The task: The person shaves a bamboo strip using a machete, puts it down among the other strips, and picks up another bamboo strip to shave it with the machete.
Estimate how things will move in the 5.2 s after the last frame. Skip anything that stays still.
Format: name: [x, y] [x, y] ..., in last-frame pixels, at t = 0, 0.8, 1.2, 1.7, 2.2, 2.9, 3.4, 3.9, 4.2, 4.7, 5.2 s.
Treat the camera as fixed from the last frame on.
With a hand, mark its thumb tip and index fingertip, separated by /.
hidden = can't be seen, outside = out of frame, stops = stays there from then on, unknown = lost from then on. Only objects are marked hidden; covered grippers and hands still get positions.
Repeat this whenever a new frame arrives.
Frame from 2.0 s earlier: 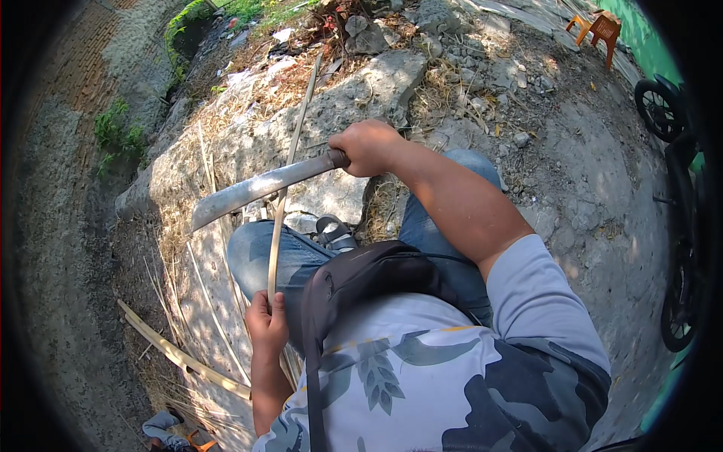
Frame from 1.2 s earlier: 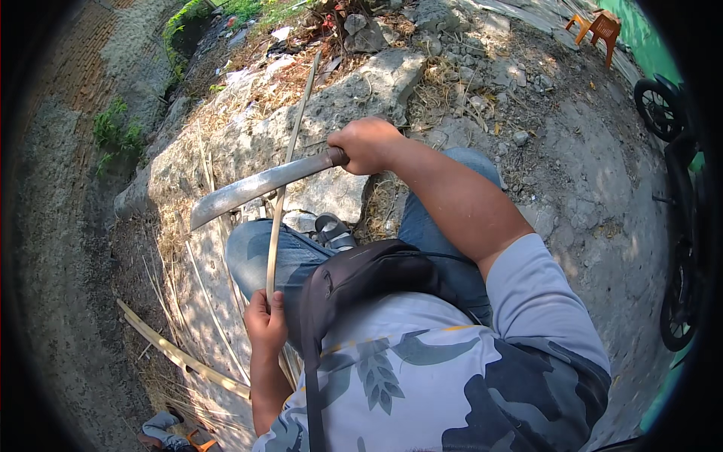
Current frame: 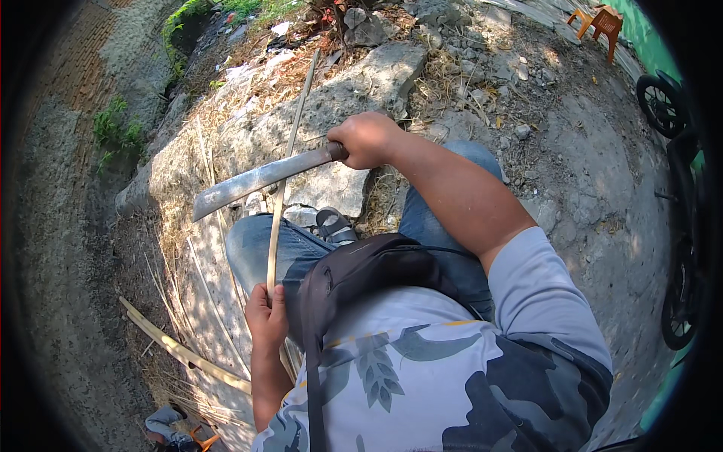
machete: [269, 174] [272, 173] [273, 173] [272, 176] [272, 185] [268, 171] [259, 197] [256, 114] [271, 188] [265, 174] [265, 162]
long thin bamboo strip: [280, 197] [280, 195] [280, 194] [281, 197] [287, 199] [272, 191] [265, 183] [264, 183] [273, 198] [283, 186] [291, 176]
left hand: [279, 285]/[277, 294] [279, 284]/[278, 291] [280, 284]/[277, 290] [279, 284]/[277, 291] [279, 272]/[275, 281] [267, 286]/[267, 295] [263, 279]/[265, 290] [264, 287]/[267, 296] [270, 289]/[269, 297] [276, 282]/[273, 291] [281, 282]/[274, 290]
right hand: [351, 157]/[341, 149] [350, 156]/[343, 150] [350, 156]/[343, 150] [346, 161]/[343, 153] [345, 159]/[341, 149] [350, 146]/[348, 137] [339, 160]/[337, 151] [343, 131]/[347, 121] [349, 153]/[347, 143] [349, 153]/[344, 142] [347, 152]/[327, 124]

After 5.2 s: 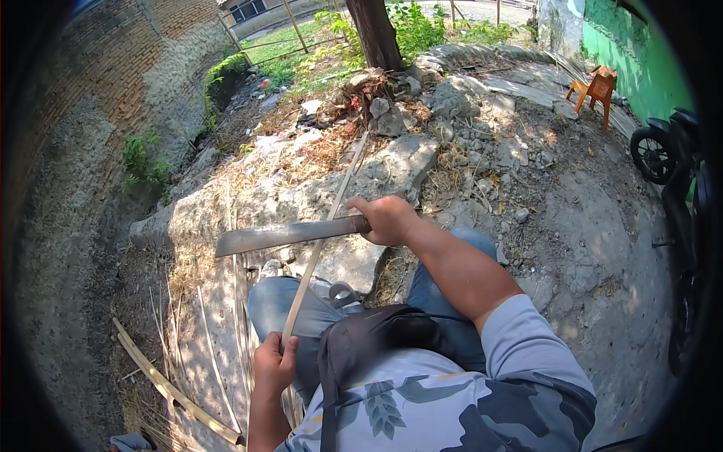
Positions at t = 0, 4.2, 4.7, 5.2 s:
machete: [296, 233] [300, 270] [296, 269] [294, 264]
long thin bamboo strip: [317, 249] [316, 289] [321, 280] [318, 274]
right hand: [367, 233]/[353, 208] [359, 253]/[332, 234] [361, 250]/[336, 231] [359, 248]/[334, 225]

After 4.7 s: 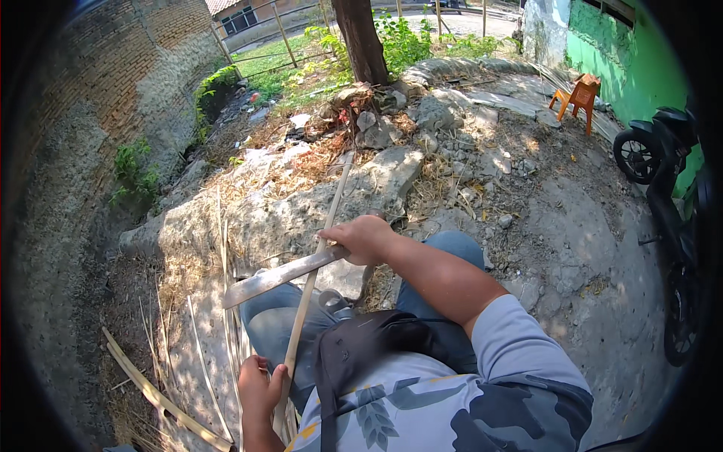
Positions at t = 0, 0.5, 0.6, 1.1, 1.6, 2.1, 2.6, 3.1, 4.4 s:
machete: [287, 272] [284, 267] [283, 265] [285, 250] [282, 281] [280, 196] [286, 204] [287, 283] [286, 275]
long thin bamboo strip: [311, 282] [308, 277] [305, 278] [304, 265] [285, 247] [260, 241] [265, 242] [284, 252] [276, 254]
left hand: [283, 370]/[265, 365] [289, 371]/[277, 379] [282, 365]/[274, 377] [271, 341]/[263, 352] [269, 331]/[264, 345] [252, 339]/[251, 353] [271, 348]/[258, 360] [274, 349]/[260, 360] [257, 357]/[252, 365]
right hand: [348, 253]/[324, 236] [346, 251]/[323, 229] [346, 251]/[324, 225] [352, 238]/[350, 227] [340, 253]/[339, 244] [346, 226]/[350, 218] [353, 223]/[354, 215] [349, 248]/[344, 241] [350, 244]/[348, 238]

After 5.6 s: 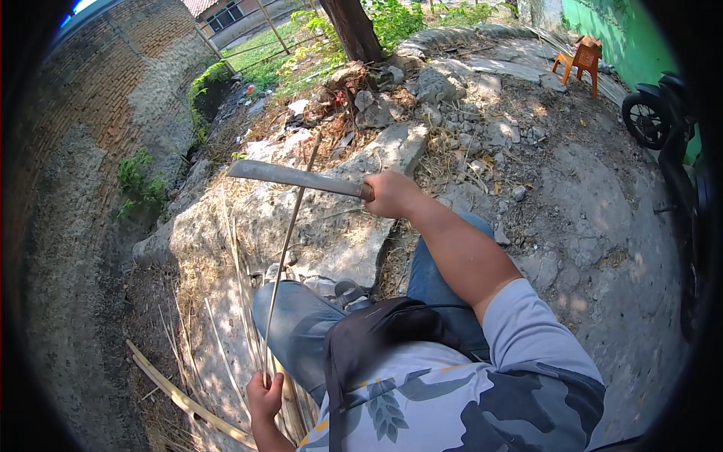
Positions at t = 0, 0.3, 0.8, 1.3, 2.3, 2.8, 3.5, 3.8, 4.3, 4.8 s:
machete: [303, 179] [298, 284] [298, 175] [292, 248] [292, 206] [291, 261] [297, 243] [297, 251] [301, 156] [301, 171]
long thin bamboo strip: [282, 260] [293, 257] [277, 255] [276, 260] [274, 253] [281, 252] [284, 263] [281, 272] [266, 268] [284, 264]
left hand: [281, 374]/[271, 386] [286, 365]/[277, 377] [281, 372]/[269, 386] [283, 370]/[271, 383] [287, 366]/[277, 378] [292, 360]/[282, 372] [289, 360]/[284, 371] [282, 365]/[280, 376] [268, 374]/[270, 387] [275, 363]/[275, 376]
right hand: [370, 203]/[369, 196] [360, 241]/[352, 235] [368, 203]/[367, 194] [365, 223]/[359, 216] [362, 213]/[364, 206] [361, 238]/[353, 231] [367, 229]/[360, 222] [365, 233]/[358, 227] [370, 195]/[375, 188] [372, 199]/[371, 189]

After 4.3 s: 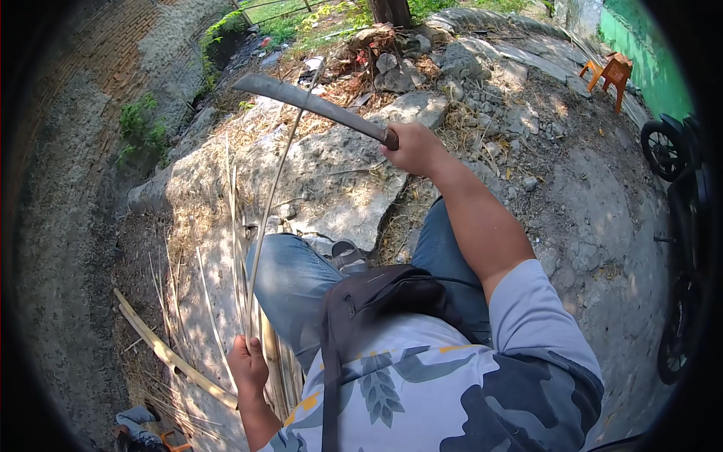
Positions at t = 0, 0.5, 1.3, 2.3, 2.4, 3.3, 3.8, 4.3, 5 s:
machete: [319, 106] [316, 122] [313, 116] [300, 239] [296, 222] [302, 158] [289, 228] [296, 182] [293, 213]
long thin bamboo strip: [265, 220] [285, 218] [297, 206] [309, 210] [310, 207] [307, 212] [303, 208] [296, 205] [298, 203]
left hand: [256, 334]/[256, 347] [265, 323]/[262, 336] [275, 312]/[269, 323] [282, 305]/[276, 315] [282, 309]/[275, 319] stops
right hand: [386, 156]/[391, 150] [387, 161]/[387, 150] [377, 162]/[383, 155] [369, 201]/[363, 194] [371, 195]/[367, 186] [379, 180]/[377, 170] [366, 205]/[360, 196] [374, 183]/[372, 175] [370, 197]/[364, 188]

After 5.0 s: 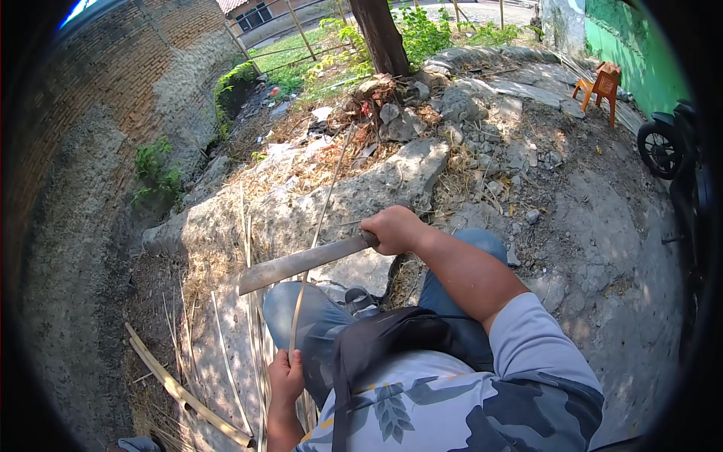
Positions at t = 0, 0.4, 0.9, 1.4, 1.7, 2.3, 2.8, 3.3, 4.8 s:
machete: [307, 260] [309, 258] [306, 258] [305, 258] [307, 258] [309, 243] [311, 244] [308, 263] [315, 245]
long thin bamboo strip: [312, 251] [313, 248] [311, 250] [310, 252] [309, 255] [309, 255] [321, 262] [327, 257] [323, 263]

